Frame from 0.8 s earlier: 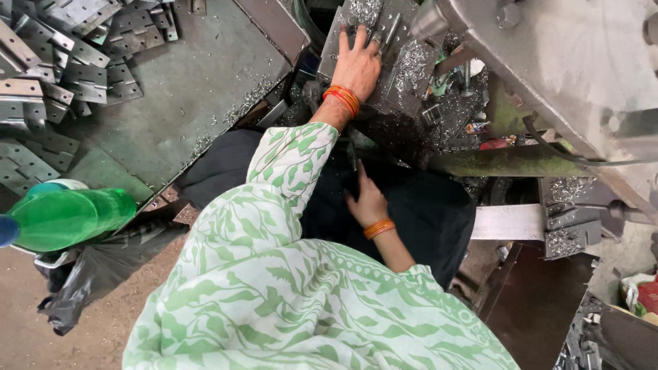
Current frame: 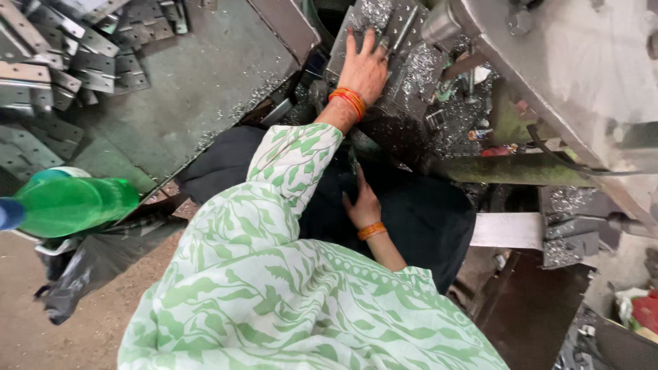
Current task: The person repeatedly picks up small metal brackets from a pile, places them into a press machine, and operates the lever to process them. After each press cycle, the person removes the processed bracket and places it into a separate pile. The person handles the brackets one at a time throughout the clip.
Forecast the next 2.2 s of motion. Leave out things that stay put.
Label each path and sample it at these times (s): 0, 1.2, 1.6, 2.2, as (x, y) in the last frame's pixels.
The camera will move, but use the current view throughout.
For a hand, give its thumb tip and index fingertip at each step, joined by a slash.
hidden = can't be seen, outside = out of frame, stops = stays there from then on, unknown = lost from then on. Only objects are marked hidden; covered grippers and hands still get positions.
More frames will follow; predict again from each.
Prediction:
metal press lever with dark grip: (354, 164) (341, 144) (344, 141) (359, 137)
right hand: (343, 192)/(359, 161) (358, 170)/(366, 149) (359, 170)/(367, 148) (363, 167)/(372, 146)

